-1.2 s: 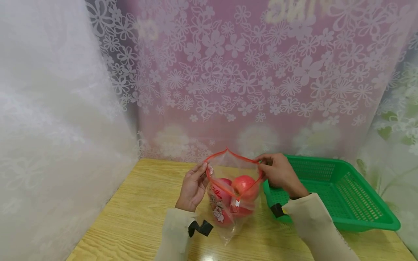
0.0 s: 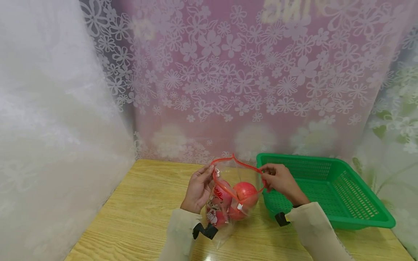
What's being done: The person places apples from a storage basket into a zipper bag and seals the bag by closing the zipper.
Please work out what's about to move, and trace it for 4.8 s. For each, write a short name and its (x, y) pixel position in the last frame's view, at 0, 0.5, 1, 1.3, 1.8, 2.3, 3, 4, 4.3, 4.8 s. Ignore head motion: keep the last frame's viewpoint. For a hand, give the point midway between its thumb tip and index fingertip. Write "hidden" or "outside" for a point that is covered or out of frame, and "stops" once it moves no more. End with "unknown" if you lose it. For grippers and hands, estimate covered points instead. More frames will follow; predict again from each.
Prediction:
right hand: (263, 172) (263, 174) (263, 170) (266, 169) (273, 166) (278, 163) (284, 162) (287, 163) (288, 164) (290, 167)

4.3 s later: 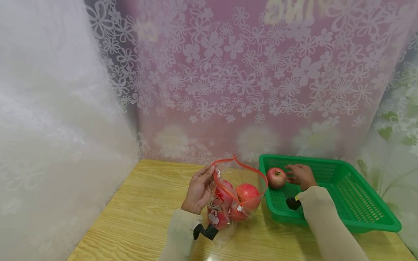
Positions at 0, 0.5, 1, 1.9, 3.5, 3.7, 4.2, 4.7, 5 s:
right hand: (291, 166) (293, 168) (290, 171) (282, 174) (283, 175) (284, 175) (282, 175) (281, 175) (283, 173)

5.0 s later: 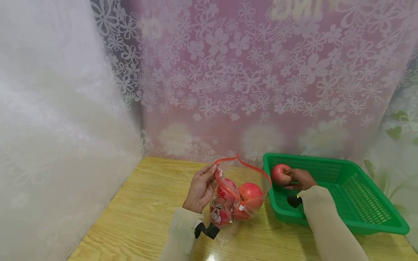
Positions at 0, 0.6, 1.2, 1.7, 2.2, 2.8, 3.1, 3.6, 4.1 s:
red apple: (281, 175) (283, 174) (283, 170) (282, 166) (280, 163) (274, 160) (269, 162) (261, 166) (252, 172)
right hand: (287, 172) (289, 172) (293, 165) (294, 160) (292, 156) (285, 153) (279, 155) (269, 158) (259, 162)

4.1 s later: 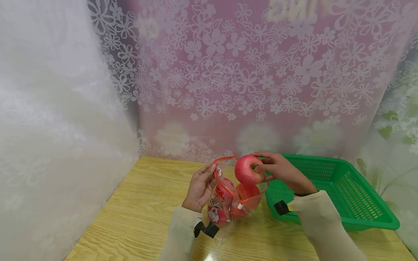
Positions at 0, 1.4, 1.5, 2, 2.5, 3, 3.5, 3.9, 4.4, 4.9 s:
red apple: (250, 170) (233, 182) stops
right hand: (256, 161) (253, 168) (253, 169) (254, 174) (256, 181) (258, 190) (256, 197) (250, 202) (246, 201) (249, 199)

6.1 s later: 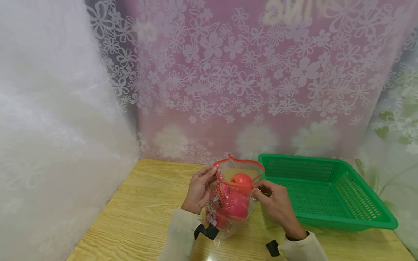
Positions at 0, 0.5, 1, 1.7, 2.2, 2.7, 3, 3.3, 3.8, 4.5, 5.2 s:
clear zipper bag with red seal: (233, 198) (230, 198) (229, 198) (229, 199) (228, 200) (228, 202) (228, 202) (229, 202) (229, 202) (230, 195) (229, 188)
red apple: (236, 205) (233, 208) (230, 213) (229, 214) (228, 215) (228, 217) (232, 218) (238, 218) (245, 215) (250, 203) (249, 191)
left hand: (220, 168) (219, 168) (216, 163) (218, 159) (228, 158) (230, 162) (228, 160) (220, 158) (207, 156) (198, 158) (195, 158)
right hand: (255, 189) (254, 189) (252, 190) (252, 192) (252, 193) (252, 194) (255, 193) (262, 191) (269, 185) (274, 174) (269, 163)

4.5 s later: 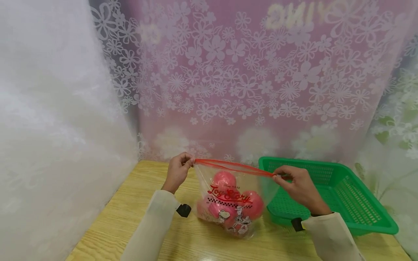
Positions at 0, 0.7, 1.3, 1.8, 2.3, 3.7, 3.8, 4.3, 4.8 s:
red apple: (251, 205) (250, 193) (247, 192) (245, 191) (245, 190) (246, 193) (246, 193) stops
left hand: (200, 160) (196, 160) (194, 161) (195, 163) (195, 164) (198, 163) (198, 163) (204, 162) (218, 163)
right hand: (276, 176) (271, 165) (269, 166) (271, 170) (274, 170) (272, 172) (272, 172) stops

